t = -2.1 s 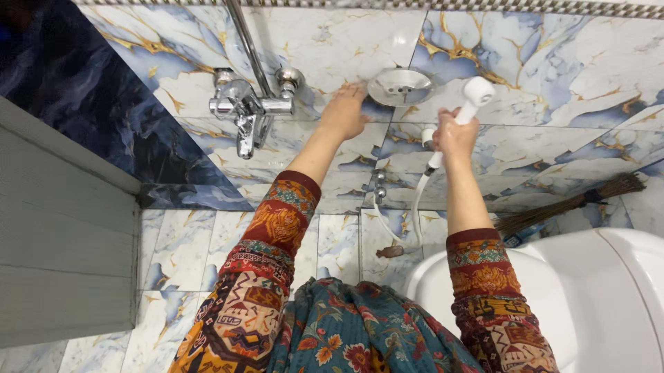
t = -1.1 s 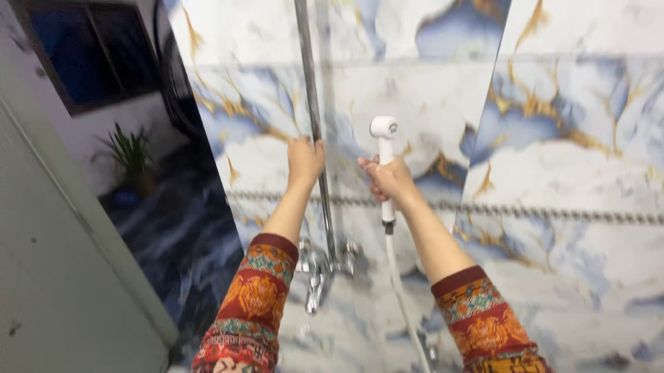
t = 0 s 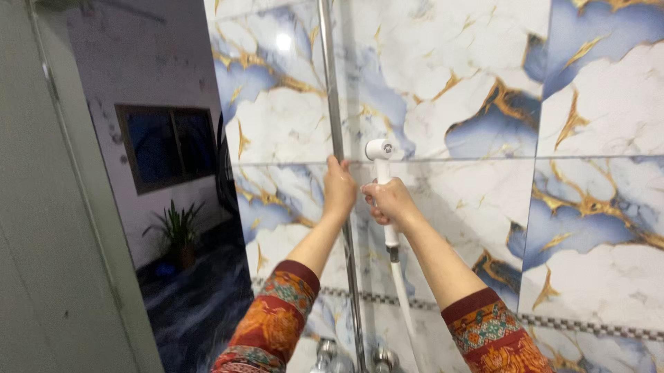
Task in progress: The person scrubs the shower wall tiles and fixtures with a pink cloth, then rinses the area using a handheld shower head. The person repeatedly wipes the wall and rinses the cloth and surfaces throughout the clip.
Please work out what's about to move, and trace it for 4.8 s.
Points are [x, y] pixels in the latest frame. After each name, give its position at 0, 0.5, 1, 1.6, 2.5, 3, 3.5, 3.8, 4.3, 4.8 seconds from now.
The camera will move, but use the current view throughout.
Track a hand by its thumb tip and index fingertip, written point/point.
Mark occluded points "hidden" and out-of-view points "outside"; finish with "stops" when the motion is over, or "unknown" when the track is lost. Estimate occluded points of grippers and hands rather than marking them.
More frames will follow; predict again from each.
white handheld spray head: [384, 180] [387, 232] [442, 313] [631, 239] outside outside outside outside outside outside
left hand: [344, 165]/[340, 161] [353, 228]/[350, 223] [386, 335]/[375, 327] [450, 257]/[441, 211] [455, 221]/[462, 166] [452, 221]/[457, 169] [449, 221]/[456, 167] [447, 222]/[455, 167] [443, 219]/[453, 164] [430, 206]/[439, 151]
right hand: [365, 187]/[372, 194] [373, 241]/[378, 250] [420, 323]/[432, 329] [592, 232]/[594, 244] [641, 202]/[644, 214] outside outside outside [628, 191]/[631, 199] outside

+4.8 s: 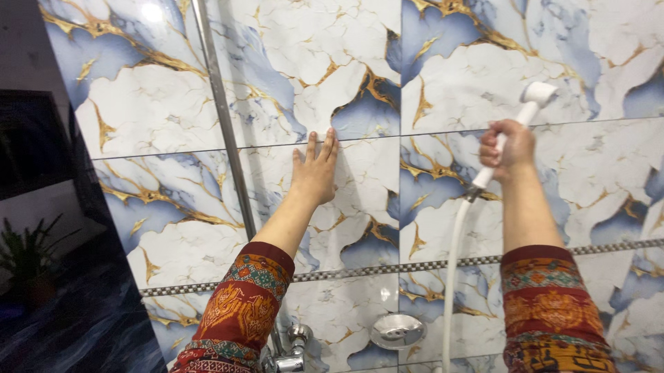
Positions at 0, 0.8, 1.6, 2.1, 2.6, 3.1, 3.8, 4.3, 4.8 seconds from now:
white handheld spray head: [516, 126] [507, 120] [432, 136] [433, 205] [487, 283] [505, 327] outside [301, 303] [375, 166]
left hand: [332, 189]/[334, 138] [312, 192]/[322, 136] [288, 205]/[313, 166] [308, 231]/[321, 199] [353, 307]/[370, 274] [344, 343]/[352, 307] [345, 355]/[347, 332] [299, 286]/[292, 266] [267, 189]/[251, 178]
right hand: [495, 123]/[497, 131] [493, 115]/[492, 125] [417, 135]/[419, 143] [417, 206]/[423, 213] [471, 283]/[476, 290] [486, 326]/[489, 333] outside [286, 318]/[299, 315] [348, 173]/[360, 175]

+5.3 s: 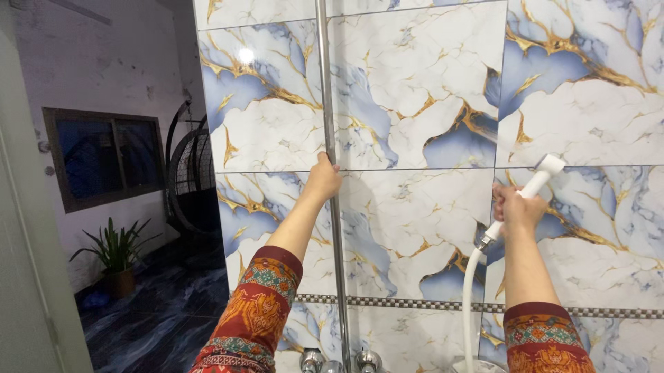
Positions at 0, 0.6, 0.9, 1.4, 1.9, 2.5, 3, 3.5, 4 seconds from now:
white handheld spray head: [529, 191] [548, 208] [538, 209] [514, 201] [494, 196] [466, 249] [482, 306] outside outside
left hand: [336, 169]/[326, 159] [340, 174]/[330, 168] [340, 175]/[333, 173] [340, 183]/[331, 179] [343, 192]/[322, 181] [338, 292]/[332, 276] [337, 332]/[334, 321] outside outside
right hand: [495, 186]/[507, 194] [518, 198]/[528, 202] [509, 198]/[515, 202] [484, 194]/[497, 201] [464, 191]/[475, 195] [444, 259]/[453, 259] [458, 315]/[470, 319] outside outside

